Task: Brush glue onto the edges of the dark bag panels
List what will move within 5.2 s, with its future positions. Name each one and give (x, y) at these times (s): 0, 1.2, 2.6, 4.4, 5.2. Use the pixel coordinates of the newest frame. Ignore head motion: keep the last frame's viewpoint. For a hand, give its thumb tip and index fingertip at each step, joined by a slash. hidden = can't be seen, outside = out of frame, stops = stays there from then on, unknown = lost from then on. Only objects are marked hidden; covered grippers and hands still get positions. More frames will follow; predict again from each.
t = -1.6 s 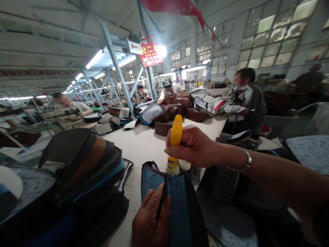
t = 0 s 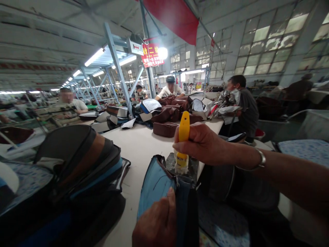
yellow-handled glue brush: (183, 143) (177, 184) (173, 148) (184, 170) (172, 155)
black and blue bag panel: (167, 196) (147, 194) (148, 206) (156, 180) (157, 189)
left hand: (172, 211)/(172, 193) (137, 188)/(139, 181) (141, 183)/(142, 183) (132, 165)/(140, 157) (158, 194)/(160, 195)
right hand: (175, 150)/(180, 155) (177, 168)/(180, 175) (168, 146)/(168, 148) (186, 164)/(187, 165) (165, 151)/(168, 153)

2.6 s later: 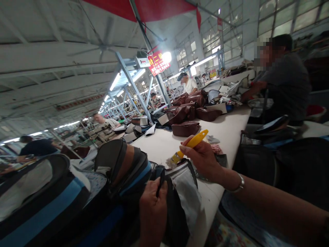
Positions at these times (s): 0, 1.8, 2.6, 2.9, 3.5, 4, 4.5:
yellow-handled glue brush: (186, 148) (207, 167) (187, 154) (184, 160) (191, 162) (193, 157) (189, 166)
black and blue bag panel: (175, 199) (181, 177) (182, 185) (182, 186) (183, 185) (183, 184) (185, 185)
left hand: (166, 181)/(167, 180) (157, 166)/(164, 158) (183, 190)/(185, 191) (183, 191)/(186, 191) (184, 189)/(186, 187) (187, 193)/(188, 181) (189, 194)/(194, 184)
right hand: (181, 148)/(182, 149) (207, 161)/(208, 162) (181, 152)/(183, 154) (178, 166)/(184, 169) (187, 165)/(191, 166) (185, 163)/(191, 167) (186, 170)/(194, 171)

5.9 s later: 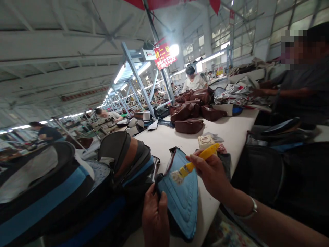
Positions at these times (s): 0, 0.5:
yellow-handled glue brush: (193, 163) (187, 158)
black and blue bag panel: (177, 192) (184, 196)
left hand: (161, 194)/(159, 183) (172, 190)/(173, 182)
right hand: (191, 157)/(193, 161) (177, 161)/(180, 164)

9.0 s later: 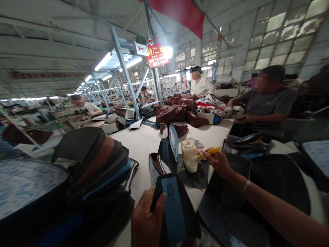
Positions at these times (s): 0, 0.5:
yellow-handled glue brush: (209, 153) (192, 164)
black and blue bag panel: (171, 202) (182, 197)
left hand: (164, 195)/(162, 188) (179, 191)/(181, 193)
right hand: (203, 153)/(203, 154) (185, 175)/(191, 175)

